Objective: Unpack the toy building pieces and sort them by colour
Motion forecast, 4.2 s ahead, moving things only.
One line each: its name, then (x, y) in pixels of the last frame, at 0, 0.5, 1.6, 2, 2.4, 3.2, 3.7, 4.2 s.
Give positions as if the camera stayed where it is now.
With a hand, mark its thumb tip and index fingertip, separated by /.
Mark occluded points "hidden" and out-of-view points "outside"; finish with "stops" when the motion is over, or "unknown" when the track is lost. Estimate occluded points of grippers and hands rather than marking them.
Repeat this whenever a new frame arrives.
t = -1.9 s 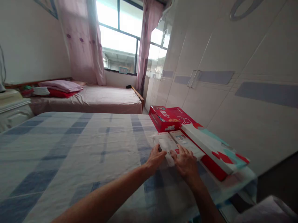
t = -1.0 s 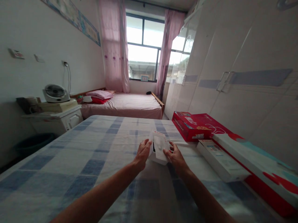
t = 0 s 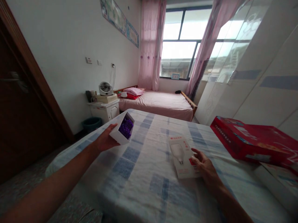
small white box tray: (123, 129) (110, 133) (168, 142) (171, 149) (167, 147) (136, 119) stops
white card with light bulb picture: (183, 157) (182, 159) (186, 147) (181, 150) (178, 146) (137, 113) stops
purple building pieces: (126, 127) (117, 136) (115, 141) stops
white phone box tray: (279, 186) (279, 186) (279, 186) (279, 186) (279, 186) (279, 186) (279, 186) (297, 200)
pale printed card cover: (285, 179) (285, 179) (285, 179) (285, 179) (285, 179) (285, 179) (285, 179) outside
left hand: (118, 124)/(124, 128) (113, 128)/(111, 128) (164, 140)/(170, 142) (176, 150)/(183, 151) (169, 143)/(178, 147) unknown
right hand: (190, 155)/(190, 149) (189, 156)/(189, 150) (195, 151)/(193, 145) (188, 151)/(187, 146) (187, 150)/(182, 148) (142, 113)/(142, 116) (205, 149)/(208, 139) outside

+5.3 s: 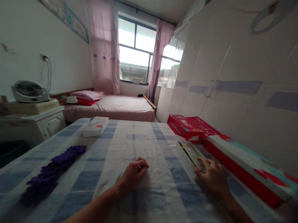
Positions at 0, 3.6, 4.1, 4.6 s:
white phone box tray: (192, 158) (97, 133) (110, 129) (117, 127)
pale printed card cover: (196, 153) hidden (117, 135) (117, 135)
left hand: (144, 168)/(149, 170) (148, 185)/(155, 164) (143, 172)/(147, 154) (134, 159)/(138, 145)
right hand: (194, 165)/(198, 158) (115, 130)/(113, 129) unknown

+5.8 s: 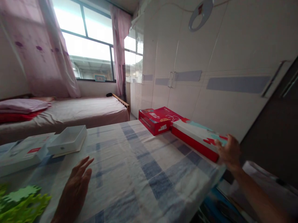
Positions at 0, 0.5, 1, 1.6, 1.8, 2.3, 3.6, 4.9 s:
red box base with white interior: (196, 145) (195, 144) (196, 150) (186, 161) (182, 164) (153, 192) (140, 170) (135, 165)
white, teal and red box lid: (200, 133) (200, 133) (203, 140) (194, 148) (190, 151) (165, 169) (107, 111) (93, 136)
orange building pieces: hidden hidden hidden hidden hidden hidden (139, 167) (134, 160)
left hand: (89, 169)/(94, 160) (89, 169)/(94, 161) (90, 168)/(95, 161) (93, 169)/(97, 162) (93, 170)/(98, 162) (94, 170)/(100, 163) (91, 169)/(103, 162) (86, 169)/(100, 163)
right hand: (216, 139)/(224, 133) (223, 136)/(223, 140) (226, 145)/(226, 145) (219, 155)/(214, 150) (218, 155)/(211, 152) (191, 173)/(179, 169) (128, 123)/(124, 116) (159, 152)/(159, 158)

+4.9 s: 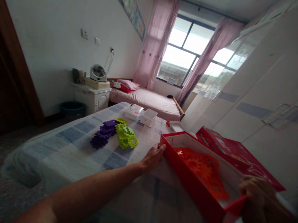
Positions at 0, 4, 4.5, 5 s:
red box base with white interior: (201, 175) hidden (185, 132) (181, 130)
white, teal and red box lid: (176, 127) (176, 127) (176, 127) (202, 143)
orange building pieces: (203, 170) (123, 143) stops
left hand: (166, 145)/(168, 147) (158, 154)/(160, 152) stops

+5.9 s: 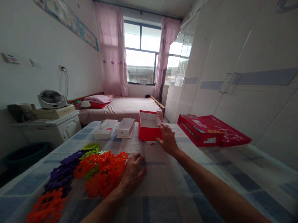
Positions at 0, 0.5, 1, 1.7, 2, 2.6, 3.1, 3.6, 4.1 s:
red printed box with hinged lid: (200, 130) (200, 130) (200, 130) (198, 129) (197, 129) (200, 141) (219, 176) (215, 178) (218, 176)
left hand: (143, 167)/(145, 160) (143, 167)/(145, 160) (142, 167)/(145, 160) (142, 166)/(144, 160) (142, 166)/(144, 159) (142, 167)/(144, 160) (159, 179)/(168, 166) (199, 175)/(200, 176) (185, 182)/(200, 167)
right hand: (158, 137)/(158, 125) (168, 128)/(164, 127) (165, 131)/(164, 130) (199, 135)/(200, 132) (198, 132)/(198, 130) (208, 143)/(209, 146) (215, 181)/(208, 170) (235, 174)/(230, 165) (234, 181)/(227, 166)

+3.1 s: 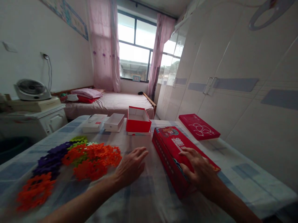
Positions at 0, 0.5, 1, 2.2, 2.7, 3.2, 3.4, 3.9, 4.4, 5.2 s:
red printed box with hinged lid: (182, 156) (180, 159) (182, 157) (182, 160) (159, 148) (106, 146) (91, 142) (93, 140) (96, 142) (99, 146)
teal building pieces: hidden hidden hidden (175, 155) (154, 146) (104, 145) (85, 141) (76, 156) (68, 164) (68, 172)
left hand: (141, 163)/(149, 153) (171, 158)/(172, 159) (160, 164)/(173, 152) (175, 159)/(165, 140) (150, 159)/(150, 150) (129, 159)/(126, 154) (122, 152)/(119, 148) (125, 146)/(127, 140) (127, 145)/(130, 140) (130, 148)/(131, 141)
right hand: (181, 162)/(179, 155) (197, 157)/(197, 151) (195, 161)/(195, 152) (207, 155)/(206, 152) unknown

